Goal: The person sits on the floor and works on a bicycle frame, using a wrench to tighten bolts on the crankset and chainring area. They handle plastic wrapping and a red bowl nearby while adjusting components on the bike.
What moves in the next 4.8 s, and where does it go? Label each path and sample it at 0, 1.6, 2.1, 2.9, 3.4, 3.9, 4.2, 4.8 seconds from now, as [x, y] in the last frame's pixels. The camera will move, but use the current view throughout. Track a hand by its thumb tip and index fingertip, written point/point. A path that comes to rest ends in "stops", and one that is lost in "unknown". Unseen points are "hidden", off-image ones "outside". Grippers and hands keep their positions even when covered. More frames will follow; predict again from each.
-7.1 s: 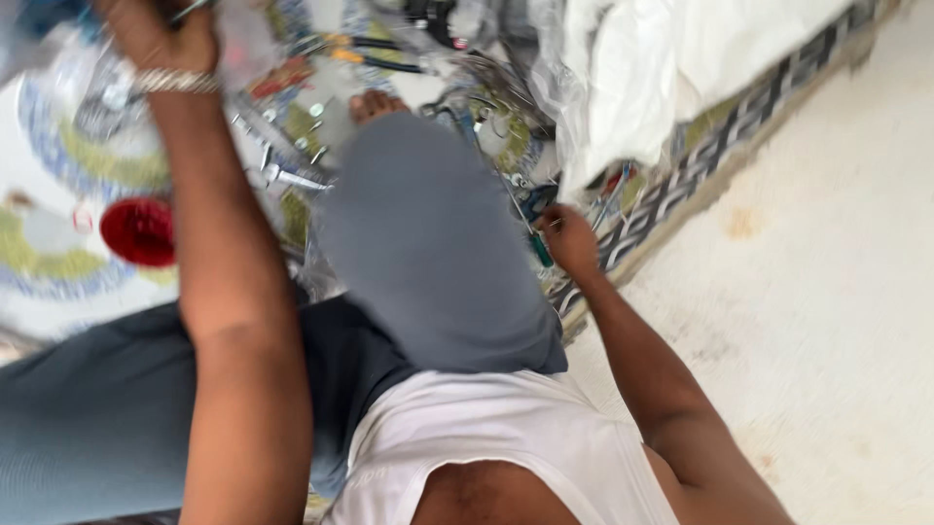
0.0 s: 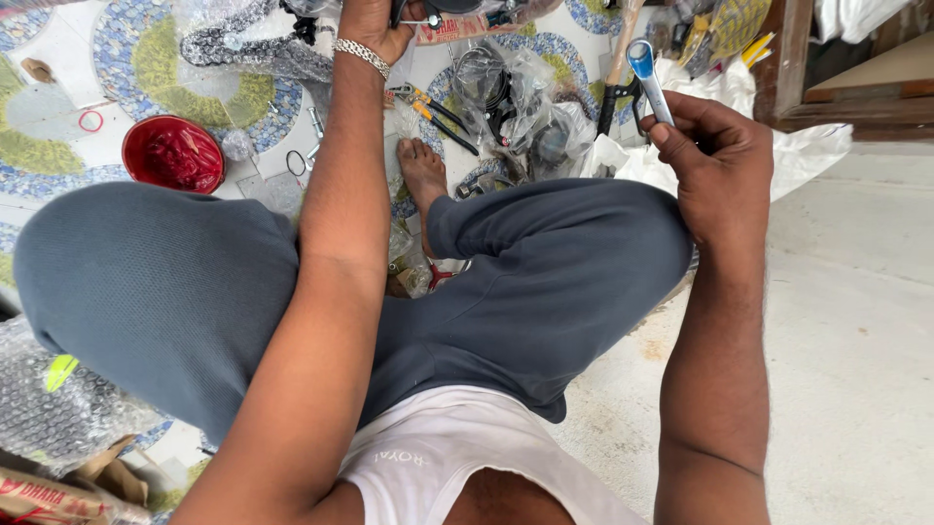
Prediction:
silver wrench: [652, 88] hidden hidden [304, 218] [355, 133] outside outside outside
black brake caliper: [420, 12] hidden [452, 19] [447, 27] [470, 9] [444, 12] stops
left hand: outside [459, 1]/[473, 6] outside outside outside outside outside outside
right hand: [650, 130]/[658, 96] [328, 288]/[297, 261] [327, 268]/[321, 260] [321, 233]/[317, 222] [407, 144]/[394, 149] outside/[482, 17] outside outside/[447, 12]

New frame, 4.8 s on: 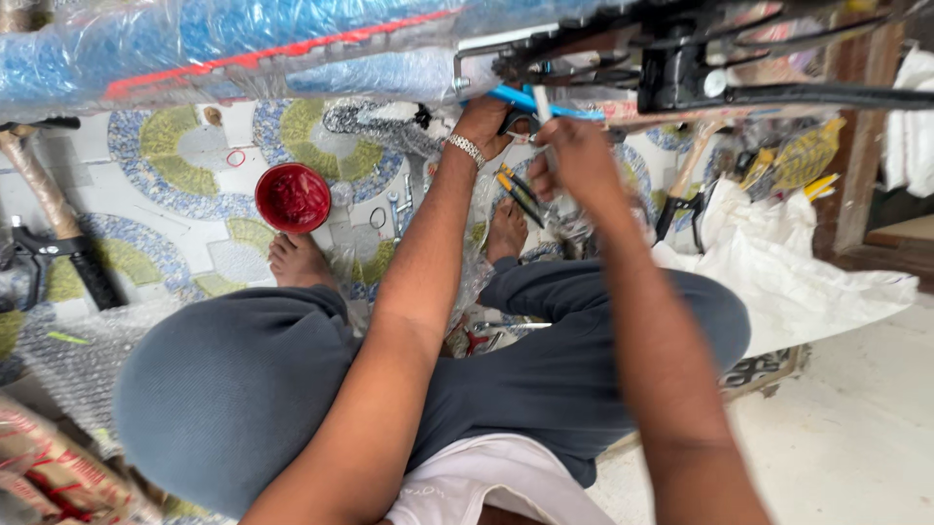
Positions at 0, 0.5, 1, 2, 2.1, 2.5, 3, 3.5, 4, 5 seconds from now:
silver wrench: [543, 108] [550, 106] [489, 155] [553, 116] [562, 131] [486, 172] [562, 104] [526, 166] [503, 173] [523, 166]
black brake caliper: [521, 124] [524, 122] [550, 131] [527, 132] [527, 131] [551, 137] [530, 128] [554, 135] [553, 139] [518, 128]
left hand: [520, 83]/[523, 90] [521, 81]/[523, 88] [521, 93]/[522, 93] [517, 99]/[521, 104] [517, 95]/[522, 103] [519, 111]/[523, 116] [519, 89]/[525, 99] [519, 98]/[524, 104] [510, 105]/[513, 111] [515, 96]/[525, 101]
right hand: [548, 117]/[534, 137] [555, 112]/[547, 139] [496, 134]/[482, 152] [554, 116]/[547, 149] [560, 114]/[554, 149] [500, 132]/[486, 157] [566, 105]/[565, 128] [525, 134]/[511, 154] [504, 143]/[489, 156] [522, 130]/[516, 150]

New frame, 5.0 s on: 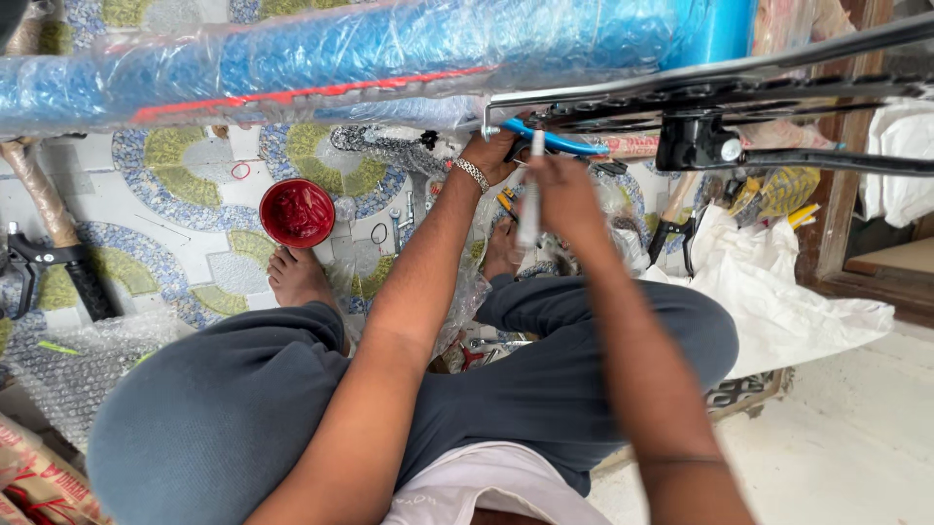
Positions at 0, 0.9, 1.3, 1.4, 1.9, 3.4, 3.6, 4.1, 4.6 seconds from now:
silver wrench: [531, 190] [576, 178] [509, 188] [552, 183] [590, 147] [597, 186] [554, 191] [549, 180] [549, 198]
black brake caliper: [522, 150] [529, 151] [556, 155] [519, 151] [525, 152] [534, 152] [526, 152] stops
right hand: [532, 156]/[525, 174] [570, 153]/[561, 174] [510, 176]/[513, 172] [547, 168]/[543, 173] [598, 153]/[599, 160] [578, 151]/[572, 162] [550, 160]/[541, 164] [542, 164]/[537, 173] [548, 158]/[552, 152]

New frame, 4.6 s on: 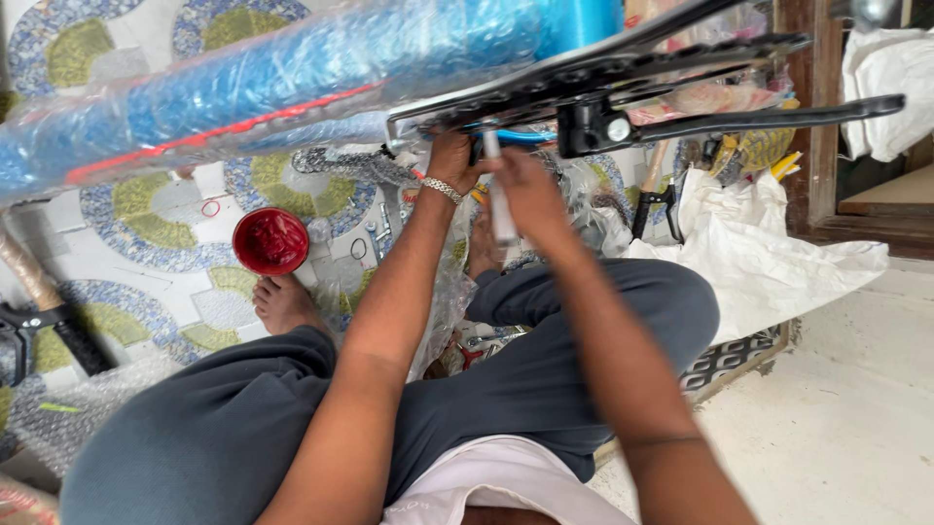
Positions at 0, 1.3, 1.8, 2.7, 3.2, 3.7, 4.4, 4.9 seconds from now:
silver wrench: [498, 190] [499, 179] [473, 193] [443, 174] [508, 126] [432, 168] [504, 141] [486, 144]
black brake caliper: [480, 149] [485, 142] [508, 147] [505, 138] [491, 140] [497, 142] hidden hidden
left hand: [478, 124]/[487, 123] [482, 122]/[486, 112] [472, 129]/[479, 129] [460, 134]/[471, 135] [463, 112]/[471, 117] [436, 156]/[462, 140] [493, 136]/[477, 115] [511, 145]/[486, 114]
right hand: [488, 150]/[495, 143] [488, 153]/[479, 160] [469, 185]/[458, 185] [454, 150]/[443, 147] [516, 133]/[517, 143] [445, 143]/[433, 149] [512, 151]/[502, 151] [495, 163]/[490, 159]

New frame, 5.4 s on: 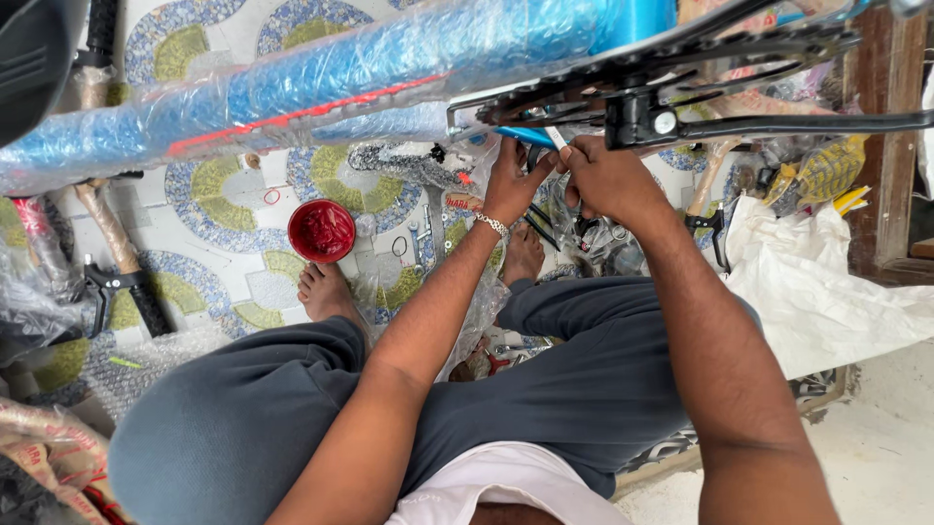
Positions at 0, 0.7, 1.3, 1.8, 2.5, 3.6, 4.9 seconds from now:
silver wrench: [559, 143] [506, 188] [556, 147] [499, 173] [550, 155] [456, 165] [456, 167]
left hand: [556, 156]/[532, 130] [539, 169]/[519, 138] [552, 158]/[537, 133] [534, 161]/[496, 151] [555, 167]/[527, 131] [555, 160]/[523, 135] [555, 160]/[528, 128]
right hand: [566, 148]/[565, 167] [510, 163]/[493, 174] [564, 155]/[568, 169] [510, 157]/[493, 167] [558, 173]/[557, 179] [468, 147]/[450, 154] [463, 149]/[445, 158]

